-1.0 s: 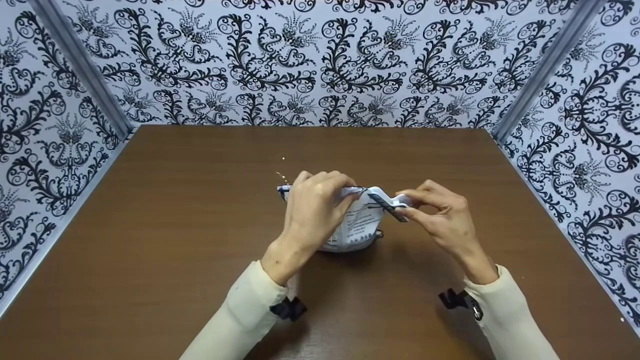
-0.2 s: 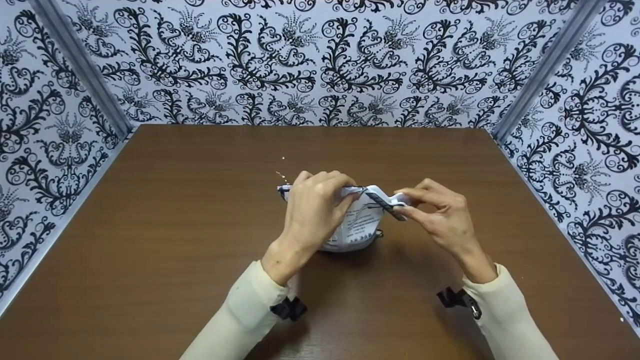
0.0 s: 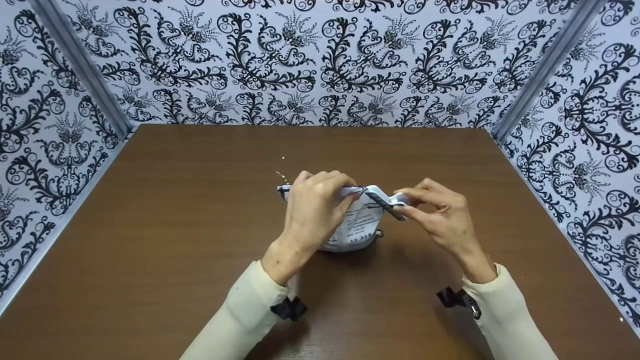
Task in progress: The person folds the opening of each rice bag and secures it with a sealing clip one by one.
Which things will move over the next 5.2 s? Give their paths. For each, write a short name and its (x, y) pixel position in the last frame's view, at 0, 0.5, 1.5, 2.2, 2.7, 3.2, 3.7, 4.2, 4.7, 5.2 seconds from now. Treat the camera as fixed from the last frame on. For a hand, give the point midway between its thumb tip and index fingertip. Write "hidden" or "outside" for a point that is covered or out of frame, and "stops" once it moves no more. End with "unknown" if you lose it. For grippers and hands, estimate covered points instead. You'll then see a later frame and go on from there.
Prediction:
white sealing clip: (386, 200) (384, 199) (382, 198) (380, 197) (378, 196) (378, 195) stops
right hand: (400, 205) (398, 204) (396, 204) (395, 203) (393, 203) (392, 202) (391, 200) stops

